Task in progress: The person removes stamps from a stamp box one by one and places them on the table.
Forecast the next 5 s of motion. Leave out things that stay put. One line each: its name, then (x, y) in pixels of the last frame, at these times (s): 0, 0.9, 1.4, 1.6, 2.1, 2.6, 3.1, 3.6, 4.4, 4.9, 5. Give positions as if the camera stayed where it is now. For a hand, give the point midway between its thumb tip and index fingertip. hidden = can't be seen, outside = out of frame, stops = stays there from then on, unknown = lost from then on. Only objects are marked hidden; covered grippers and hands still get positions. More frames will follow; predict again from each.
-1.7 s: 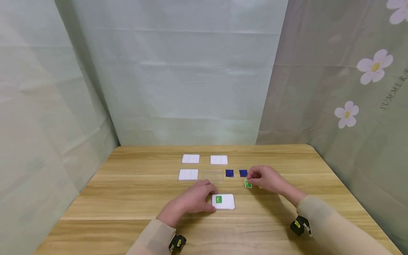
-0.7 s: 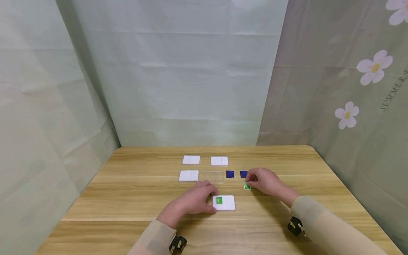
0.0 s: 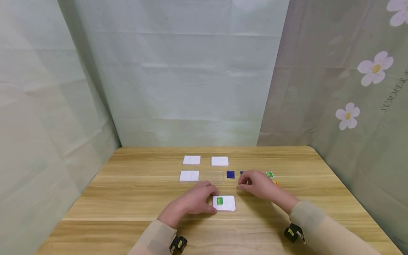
green stamp with white border: (220, 201) (220, 201) (220, 200) (221, 199) (222, 197) (231, 186) stops
left hand: (211, 205) (210, 205) (210, 205) (210, 205) (210, 205) (210, 206) (210, 205) (210, 205) (210, 205) (203, 184) (203, 180)
right hand: (232, 187) (215, 200) (214, 200) (215, 200) (218, 196) (227, 185) (228, 184) (227, 185) (227, 184) (221, 178) (220, 177)

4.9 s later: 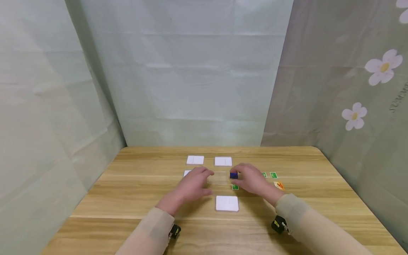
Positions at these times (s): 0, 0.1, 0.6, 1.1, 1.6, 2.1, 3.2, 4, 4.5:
clear plastic box lid: (217, 176) (217, 176) (217, 176) (218, 177) (218, 177) (220, 178) (227, 201) stops
left hand: (206, 184) (206, 180) (206, 176) (206, 177) (206, 177) (208, 178) (215, 203) stops
right hand: (224, 178) (223, 177) (218, 177) (216, 178) (216, 177) (217, 179) (224, 203) (225, 207) (226, 208)

